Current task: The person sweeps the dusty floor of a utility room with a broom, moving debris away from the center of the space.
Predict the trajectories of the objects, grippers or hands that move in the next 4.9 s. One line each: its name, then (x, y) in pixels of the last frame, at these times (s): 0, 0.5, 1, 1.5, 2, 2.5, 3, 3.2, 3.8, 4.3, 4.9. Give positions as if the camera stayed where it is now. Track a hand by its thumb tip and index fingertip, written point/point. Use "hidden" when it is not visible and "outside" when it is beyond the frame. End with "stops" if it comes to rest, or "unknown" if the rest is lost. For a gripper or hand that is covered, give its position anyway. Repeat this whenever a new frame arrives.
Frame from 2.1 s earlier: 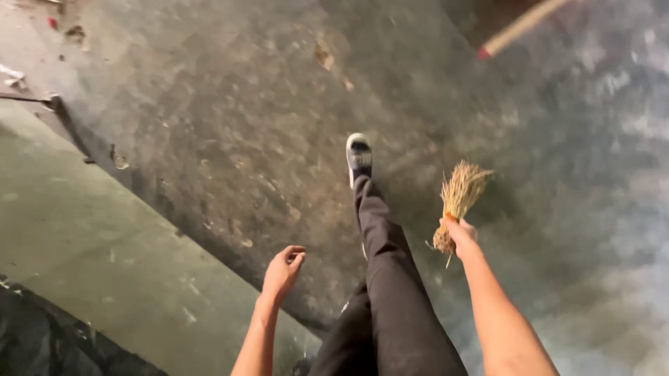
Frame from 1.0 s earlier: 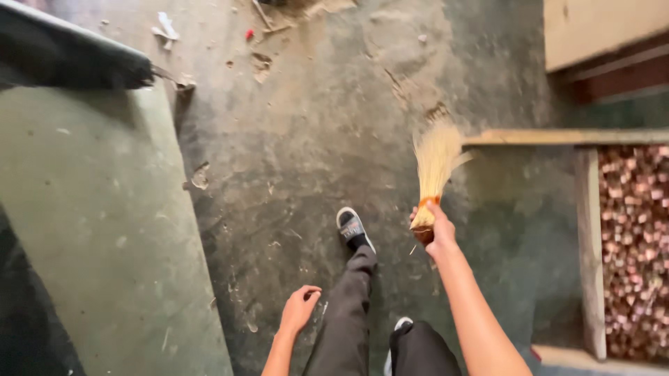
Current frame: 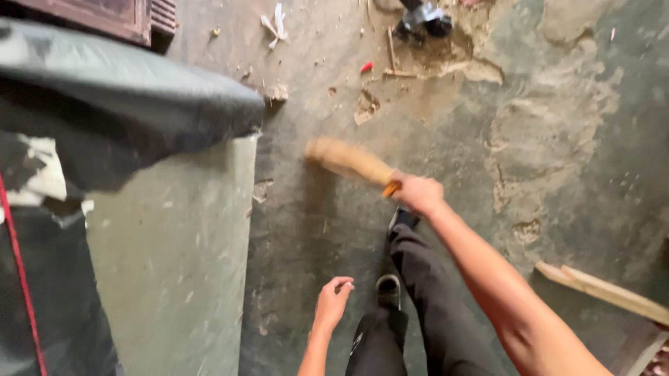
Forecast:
straw hand broom with orange band: (366, 167) (317, 167) (346, 59) (295, 10) (245, 13) (231, 39) outside (149, 18) outside outside outside
small red plastic piece: (367, 68) outside outside stops
knotted white scrap: (275, 27) (275, 27) (275, 27) (275, 27) outside outside outside outside hidden hidden hidden
left hand: (348, 285)/(349, 281) (335, 252)/(334, 247) (300, 207)/(301, 205) (289, 194)/(292, 193) (291, 166)/(294, 165) (297, 124)/(291, 123) (265, 70)/(263, 78) (274, 72)/(276, 83) (273, 68)/(274, 72) (259, 70)/(257, 75) (220, 15)/(221, 23)
right hand: (395, 197)/(395, 182) (346, 214)/(350, 186) (337, 121)/(364, 101) (302, 59)/(315, 38) (273, 59)/(282, 44) (258, 48)/(269, 42) outside (164, 33)/(176, 31) outside outside outside

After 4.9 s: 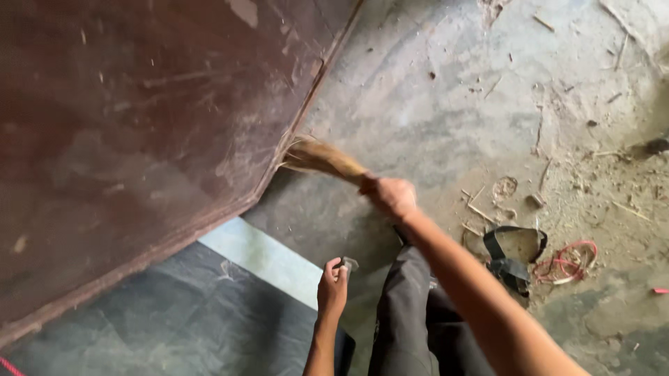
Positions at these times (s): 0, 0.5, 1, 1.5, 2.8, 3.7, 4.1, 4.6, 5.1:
straw hand broom with orange band: (340, 165) (476, 87) outside (452, 147) (604, 254) (438, 271) (502, 143) (427, 258) (646, 116)
black strap: (512, 261) (512, 261) (512, 261) (512, 261) (512, 261) (512, 261) (512, 261) (512, 261) outside
left hand: (342, 265)/(337, 259) (355, 232)/(350, 227) (384, 203)/(380, 198) (426, 167)/(420, 164) (525, 67)/(514, 69) (518, 56)/(506, 59) (519, 50)/(508, 53) (553, 43)/(544, 43) (609, 45)/(595, 46)
right hand: (368, 189)/(380, 191) (461, 162)/(477, 140) (558, 44)/(560, 40) (497, 186)/(488, 165) (561, 265)/(545, 266) (416, 253)/(400, 258) (491, 121)/(472, 123) (413, 239)/(400, 243) (584, 124)/(569, 140)

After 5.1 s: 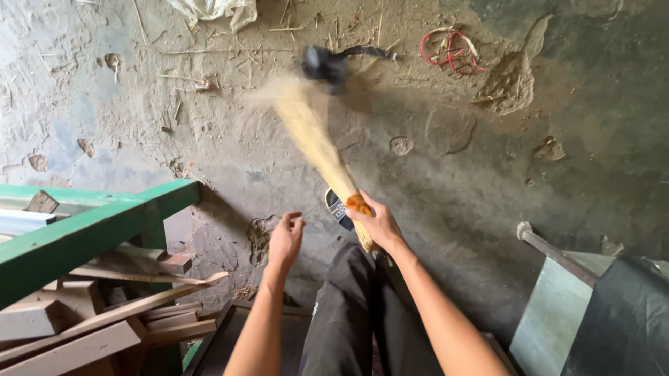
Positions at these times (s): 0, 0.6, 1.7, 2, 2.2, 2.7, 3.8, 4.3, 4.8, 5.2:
straw hand broom with orange band: (326, 162) (474, 195) (465, 154) (590, 152) outside (519, 126) (615, 111) (382, 88) (517, 124) (310, 71)
black strap: (332, 63) (284, 63) (284, 63) (284, 63) (284, 63) (284, 63) (284, 63) (284, 63) (284, 63) (249, 70)
tangled red cord: (451, 51) (451, 51) (451, 51) (451, 51) (451, 51) (457, 38) (399, 2) stops
left hand: (300, 218)/(298, 213) (318, 221)/(317, 217) (439, 222)/(430, 218) (482, 215)/(472, 210) (469, 208)/(457, 204) (480, 213)/(467, 208) (456, 198)/(446, 195) (405, 200)/(399, 199) (377, 194)/(372, 192) (365, 196)/(362, 196)
right hand: (353, 215)/(362, 197) (454, 208)/(457, 215) (463, 201)/(469, 188) (586, 213)/(575, 213) (653, 243)/(649, 246) (526, 185)/(525, 167) (612, 169)/(620, 158) (407, 133)/(413, 108) (512, 165)/(526, 151) (337, 114)/(341, 98)

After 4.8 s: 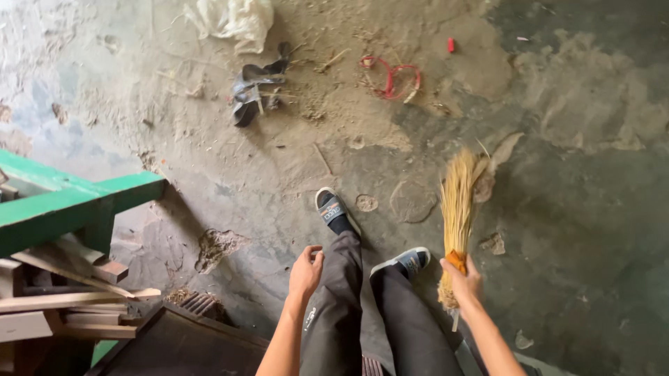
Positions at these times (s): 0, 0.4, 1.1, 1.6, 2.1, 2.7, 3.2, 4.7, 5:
straw hand broom with orange band: (457, 228) (288, 134) (255, 143) (433, 161) (405, 107) (387, 97) (631, 108) outside outside
black strap: (256, 88) (244, 99) (224, 38) (194, 70) stops
tangled red cord: (393, 78) (393, 78) (393, 78) (393, 78) (298, 32) outside outside stops
small red plastic piece: (451, 45) (451, 45) (451, 45) (451, 45) (451, 45) outside outside stops
left hand: (321, 252)/(319, 247) (310, 251)/(309, 248) (284, 244)/(283, 242) (295, 239)/(294, 235) (321, 231)/(317, 228) (377, 208)/(372, 206) (392, 186)/(384, 184) (313, 85)/(309, 90) (310, 76)/(308, 83)
right hand: (441, 263)/(459, 253) (300, 181)/(311, 163) (283, 201)/(293, 174) (417, 179)/(418, 183) (412, 163)/(424, 143) (396, 137)/(397, 124) (602, 139)/(614, 132) outside outside

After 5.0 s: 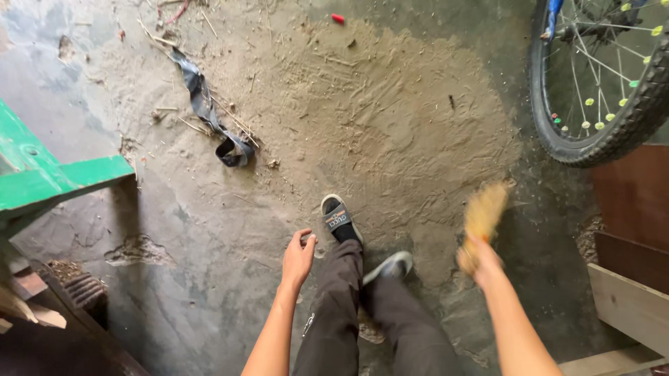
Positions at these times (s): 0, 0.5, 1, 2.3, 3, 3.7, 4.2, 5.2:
straw hand broom with orange band: (481, 228) (491, 194) (452, 69) (399, 67) (380, 113) (358, 127) (358, 235) (352, 249)
left hand: (312, 237)/(308, 230) (336, 232)/(331, 228) (385, 226)/(376, 223) (383, 293)/(381, 289) (371, 297)/(356, 293) (411, 251)/(402, 249) (425, 249)/(415, 250) (425, 255)/(417, 256)
right hand: (469, 230)/(467, 238) (489, 242)/(499, 233) (448, 98)/(447, 95) (434, 101)/(437, 78) (421, 102)/(434, 93) (412, 105)/(416, 102) (425, 236)/(410, 231) (386, 232)/(384, 229)

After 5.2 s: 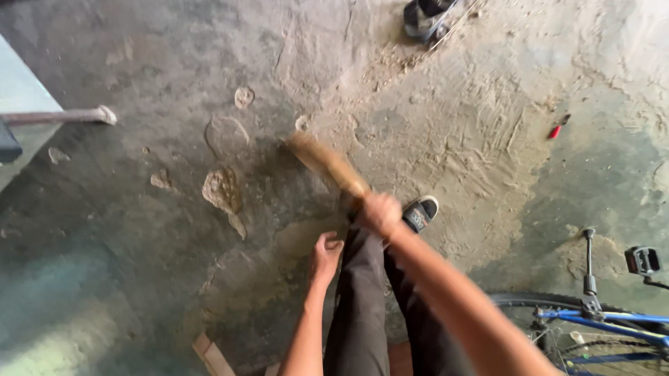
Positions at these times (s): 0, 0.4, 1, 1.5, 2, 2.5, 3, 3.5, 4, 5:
straw hand broom with orange band: (337, 169) (563, 80) (332, 66) (390, 41) (411, 64) (387, 82) outside (381, 36) outside outside
black strap: (429, 19) (429, 19) (429, 19) outside outside outside outside outside stops
left hand: (341, 241)/(334, 233) (335, 236)/(327, 228) (298, 197)/(294, 192) (298, 194)/(294, 189) (306, 194)/(300, 190) (342, 160)/(335, 156) (374, 144)/(365, 140) (359, 121)/(351, 119) (300, 88)/(296, 89) (363, 49)/(360, 53)
right hand: (361, 203)/(363, 200) (523, 122)/(545, 113) (385, 103)/(381, 84) (395, 120)/(403, 111) (451, 117)/(456, 118) (405, 138)/(412, 132) (652, 44)/(646, 57) (401, 85)/(413, 65) outside outside

